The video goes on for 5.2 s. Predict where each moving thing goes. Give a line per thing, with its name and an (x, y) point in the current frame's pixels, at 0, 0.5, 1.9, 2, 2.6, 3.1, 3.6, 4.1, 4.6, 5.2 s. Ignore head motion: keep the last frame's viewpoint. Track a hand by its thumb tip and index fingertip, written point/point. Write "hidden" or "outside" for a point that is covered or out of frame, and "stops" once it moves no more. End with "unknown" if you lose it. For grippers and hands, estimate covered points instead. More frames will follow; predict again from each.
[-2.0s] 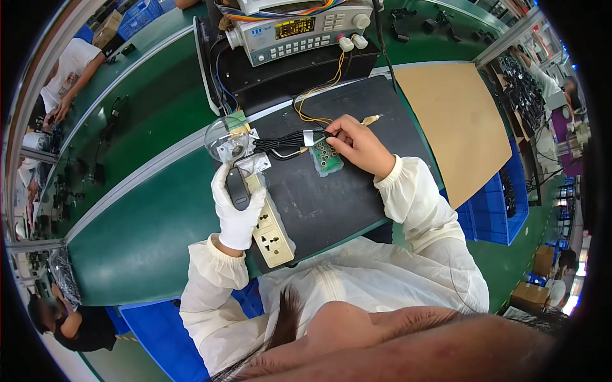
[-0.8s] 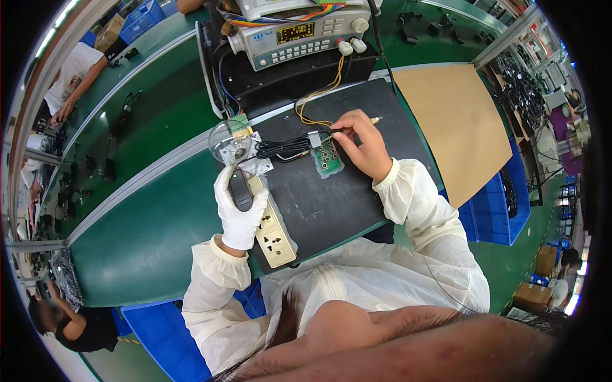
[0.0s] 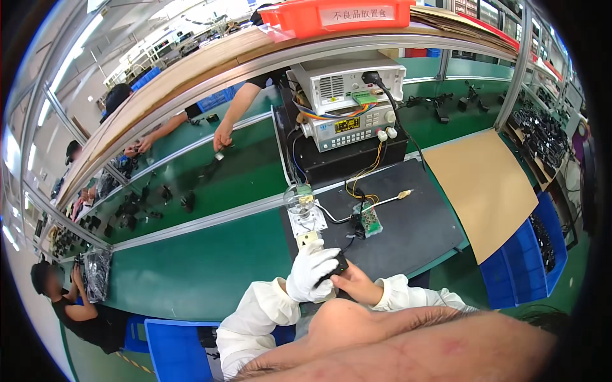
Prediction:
black power adapter with bundled cord: (334, 266) (472, 193) (455, 128) stops
white test cable with yellowish plug: (360, 213) (360, 213) (363, 210) (364, 210) (362, 205) (371, 193) (357, 197) (361, 196) (364, 194) (362, 198)
left hand: (335, 281)/(338, 262) (326, 258)/(316, 233) (298, 236)/(296, 227) (297, 234)/(298, 224) (327, 209)/(330, 198) (297, 225)/(287, 215) stops
right hand: (332, 279)/(323, 259) (481, 191)/(475, 174) (371, 212)/(362, 198) (370, 210)/(362, 197) (370, 197)/(367, 185) (400, 183)/(399, 177) (396, 181)/(396, 175) (399, 176)/(396, 173) (403, 172)/(399, 168) (398, 177)/(394, 173)

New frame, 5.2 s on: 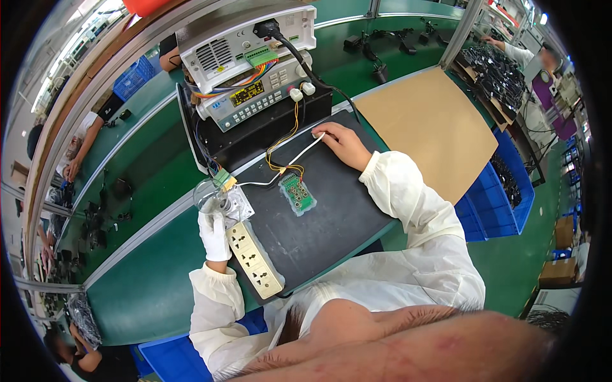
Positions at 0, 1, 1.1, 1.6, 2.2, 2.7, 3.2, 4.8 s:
white test cable with yellowish plug: (282, 171) (282, 174) (284, 174) (284, 180) (285, 183) (286, 181) (287, 180) (285, 163)

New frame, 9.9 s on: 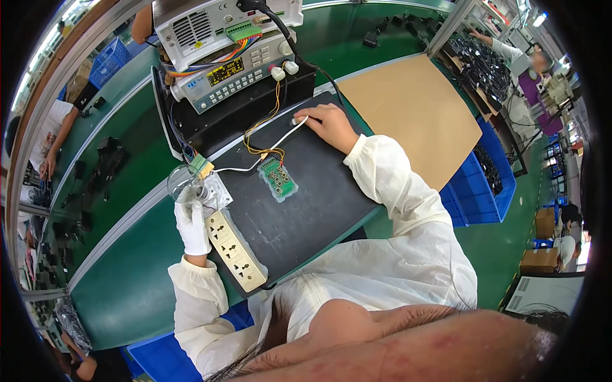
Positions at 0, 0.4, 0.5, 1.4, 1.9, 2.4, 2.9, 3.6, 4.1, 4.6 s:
white test cable with yellowish plug: (263, 156) (262, 157) (262, 154) (263, 155) (263, 156) (263, 152) (264, 156) (265, 153) (268, 142) (264, 157)

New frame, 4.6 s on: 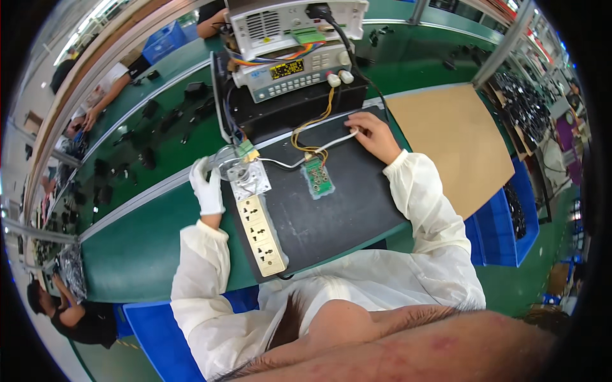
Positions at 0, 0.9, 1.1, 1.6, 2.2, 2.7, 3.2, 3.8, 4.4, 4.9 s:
black power adapter with bundled cord: (147, 158) (152, 189) (198, 311) (313, 303) (249, 254) (227, 229) (235, 217) (237, 212) (234, 210) (232, 215)
white test cable with yellowish plug: (308, 156) (309, 164) stops
left hand: (214, 168)/(205, 158) (154, 164)/(165, 161) (207, 240)/(211, 204) (293, 290)/(323, 267) (245, 230)/(259, 214) (228, 188)/(234, 181) (236, 182)/(240, 182) (245, 187)/(251, 188) (228, 186)/(249, 189) (221, 185)/(247, 186)
right hand: (359, 129)/(351, 121) (366, 127)/(353, 120) (357, 136)/(341, 130) (346, 266)/(313, 273) (346, 244)/(339, 252) (324, 244)/(334, 252) (322, 162)/(317, 157) (320, 170)/(318, 163) stops

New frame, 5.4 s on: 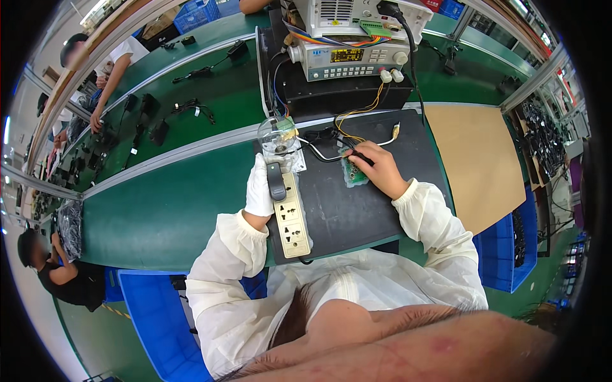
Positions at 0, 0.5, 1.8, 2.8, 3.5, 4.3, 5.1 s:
right hand: (355, 159)/(353, 152) (355, 160)/(355, 151) (359, 155)/(357, 147) (355, 161)/(356, 152) (358, 160)/(355, 151) (368, 143)/(369, 122) (381, 141)/(375, 118)

